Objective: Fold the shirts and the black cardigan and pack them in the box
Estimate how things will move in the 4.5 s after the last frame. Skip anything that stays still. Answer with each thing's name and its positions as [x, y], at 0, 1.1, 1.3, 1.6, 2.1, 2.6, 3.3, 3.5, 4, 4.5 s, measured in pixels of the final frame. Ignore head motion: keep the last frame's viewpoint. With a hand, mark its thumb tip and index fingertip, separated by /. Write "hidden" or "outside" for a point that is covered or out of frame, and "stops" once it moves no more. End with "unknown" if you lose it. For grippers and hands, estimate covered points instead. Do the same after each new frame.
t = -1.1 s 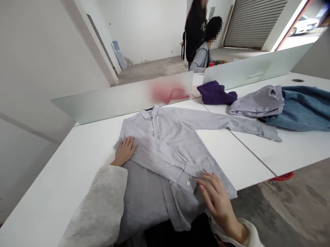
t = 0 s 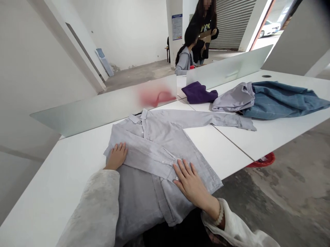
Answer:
light gray button-up shirt: [154, 159] [155, 156] [154, 156] [153, 155] [150, 161] [146, 164] [151, 160] stops
left hand: [126, 151]/[127, 145] [169, 183]/[169, 167] [164, 197]/[164, 180] [168, 206]/[165, 187] [150, 203]/[151, 190] [131, 193]/[129, 182] [127, 192]/[105, 190] [124, 196]/[101, 195] [136, 204]/[131, 191] outside
right hand: [174, 182]/[172, 167] [242, 116]/[245, 115] [243, 109]/[243, 110] [225, 107]/[228, 107] [186, 109]/[189, 104] [162, 175]/[156, 171] [177, 138]/[174, 132] [177, 137]/[174, 131] [175, 141]/[171, 136] [181, 134]/[180, 132]

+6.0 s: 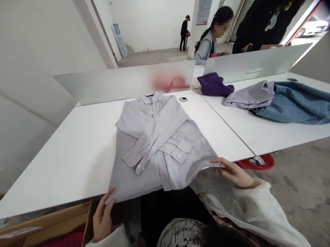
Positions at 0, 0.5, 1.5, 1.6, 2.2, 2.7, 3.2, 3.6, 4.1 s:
light gray button-up shirt: [157, 139] [157, 138] [157, 138] [157, 138] [160, 145] [163, 160] [166, 170] [163, 161] [151, 130]
left hand: [113, 198]/[114, 190] [121, 195]/[117, 183] [128, 196]/[133, 182] [126, 199]/[133, 185] [125, 217]/[134, 202] [127, 238]/[137, 224] outside/[128, 240] [125, 187]/[131, 181] [115, 107]/[109, 113]
right hand: [217, 168]/[210, 162] [215, 170]/[206, 161] [203, 175]/[191, 167] [205, 178]/[193, 169] [214, 182]/[202, 174] [223, 194]/[208, 186] [232, 199]/[216, 192] [214, 172]/[198, 169] [173, 97]/[174, 100]

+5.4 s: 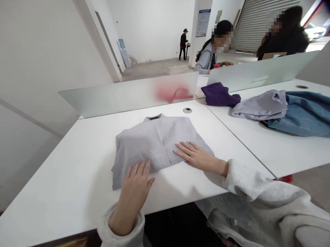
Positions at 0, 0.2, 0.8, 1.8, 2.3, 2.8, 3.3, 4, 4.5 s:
light gray button-up shirt: [157, 144] [157, 144] [157, 147] [158, 148] [158, 148] [161, 155] [163, 151] stops
left hand: [150, 175]/[150, 162] [142, 177]/[143, 161] [119, 186]/[132, 170] [150, 155]/[148, 146] [153, 158]/[153, 150] [116, 140]/[112, 149] [121, 141]/[119, 146] [119, 138]/[118, 140] [118, 136]/[117, 138]
right hand: [186, 160]/[175, 151] [195, 153]/[182, 145] [203, 154]/[189, 149] [171, 153]/[169, 144] [172, 157]/[166, 147] [194, 122]/[197, 127] [188, 118]/[189, 120] [189, 120]/[191, 117] [191, 119]/[192, 118]

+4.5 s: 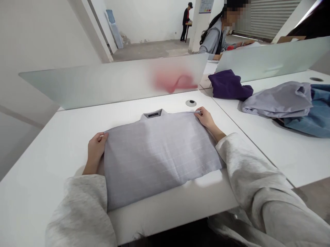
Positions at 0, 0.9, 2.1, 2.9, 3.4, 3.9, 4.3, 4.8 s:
left hand: [107, 134]/[106, 135] [102, 134]/[102, 130] [131, 173]/[125, 161] [123, 174]/[114, 165] [152, 142]/[148, 133] [147, 135]/[142, 128] [130, 135]/[123, 129] [126, 135]/[120, 128]
right hand: [195, 114]/[196, 112] [198, 114]/[199, 108] [189, 155]/[186, 141] [193, 152]/[190, 139] [164, 143]/[159, 132] [167, 125]/[166, 118] [179, 119]/[179, 113] [182, 118]/[180, 109]

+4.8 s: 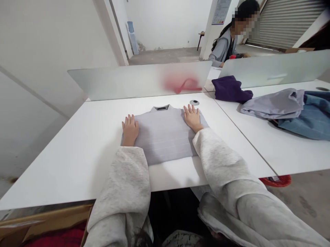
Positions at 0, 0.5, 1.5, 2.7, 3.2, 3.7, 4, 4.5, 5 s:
light gray button-up shirt: [164, 136] [164, 136] [165, 138] [159, 135] [138, 137] [140, 141] [142, 138] [145, 138] [145, 143]
left hand: [138, 123]/[133, 117] [137, 124]/[132, 119] [218, 151]/[216, 143] [198, 120]/[198, 121] [111, 162]/[110, 156] [115, 167]/[116, 163] [121, 158]/[123, 148] [128, 152]/[132, 148] [123, 163]/[125, 156]
right hand: [185, 113]/[185, 107] [194, 114]/[194, 109] [222, 114]/[217, 115] unknown

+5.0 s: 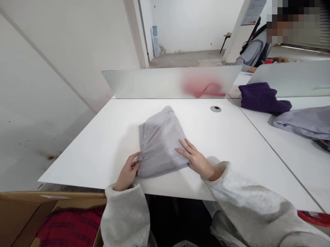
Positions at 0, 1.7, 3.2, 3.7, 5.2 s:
light gray button-up shirt: [162, 144] hidden [164, 144] [165, 144] [169, 140]
right hand: [193, 158]/[176, 148] [199, 156]/[184, 145] [198, 156]/[179, 149] [196, 155]/[179, 150] [185, 156]/[180, 143]

